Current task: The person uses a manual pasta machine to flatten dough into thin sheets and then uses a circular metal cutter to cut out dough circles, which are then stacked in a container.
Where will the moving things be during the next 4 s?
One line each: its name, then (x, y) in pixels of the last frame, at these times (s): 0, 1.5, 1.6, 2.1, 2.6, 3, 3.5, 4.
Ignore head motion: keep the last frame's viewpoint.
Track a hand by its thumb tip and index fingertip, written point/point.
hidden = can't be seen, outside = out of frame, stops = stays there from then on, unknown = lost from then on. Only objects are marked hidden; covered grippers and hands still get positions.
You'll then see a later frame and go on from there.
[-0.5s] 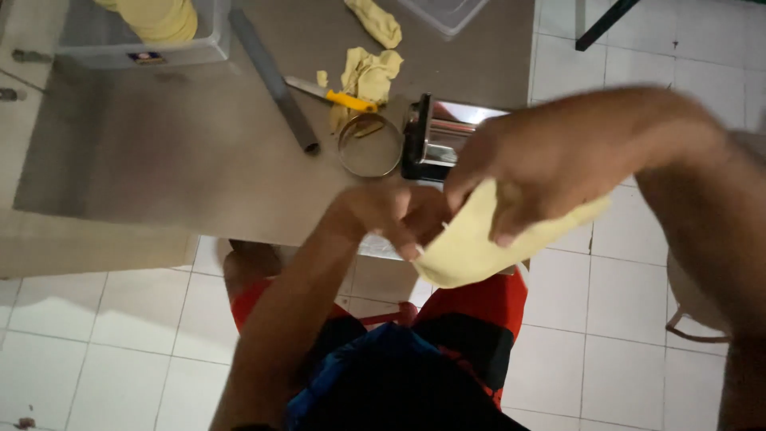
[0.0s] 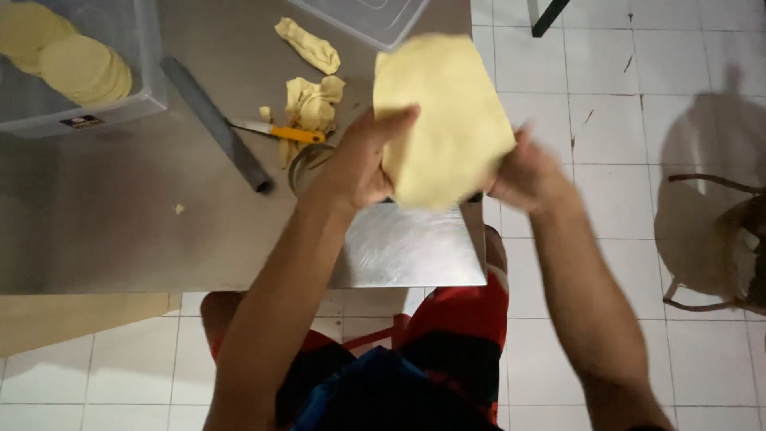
yellow dough sheet: (440, 120) (446, 78) (450, 81) (454, 81) (442, 78) (434, 83) (437, 83) (430, 91)
metal pasta machine crank handle: hidden (504, 184) (504, 184) (508, 193) (528, 210) (547, 161) (530, 103) (509, 172)
left hand: (415, 109)/(419, 118) (427, 60)/(438, 43) (429, 69)/(433, 44) (442, 58)/(444, 49) (425, 59)/(437, 36) (423, 39)/(436, 39) (428, 38)/(446, 44) (421, 40)/(416, 48)
right hand: (517, 131)/(446, 115) (499, 187)/(513, 151) (495, 207)/(506, 171) (500, 221)/(499, 230) (535, 256)/(538, 251) (587, 186)/(586, 188) (546, 60)/(555, 87) (492, 177)/(497, 175)

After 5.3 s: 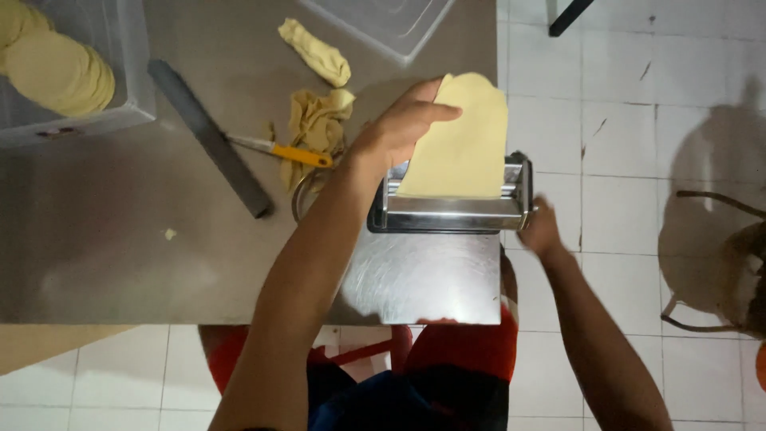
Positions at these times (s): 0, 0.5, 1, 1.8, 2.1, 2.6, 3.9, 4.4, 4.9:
yellow dough sheet: (460, 140) (461, 146) (462, 149) (459, 158) (457, 162) (460, 171) (466, 178) (466, 184) (479, 181)
metal pasta machine crank handle: (533, 212) (586, 228) (534, 179) (580, 159) (529, 182) (572, 246) (576, 152) (537, 248) (563, 143)
left hand: (459, 107)/(448, 76) (450, 114)/(456, 96) (465, 111)/(471, 97) (464, 116)/(472, 111) (459, 112)/(466, 111) (461, 124)/(458, 140) (446, 125)/(460, 146) (449, 122)/(456, 147) (459, 116)/(464, 137)
right hand: (503, 212)/(519, 221) (654, 251)/(640, 252) (538, 141)/(527, 153) (644, 119)/(633, 143) (518, 169)/(524, 172) (642, 298)/(620, 292) (646, 122)/(643, 127) (546, 294)/(547, 305) (596, 92)/(595, 94)

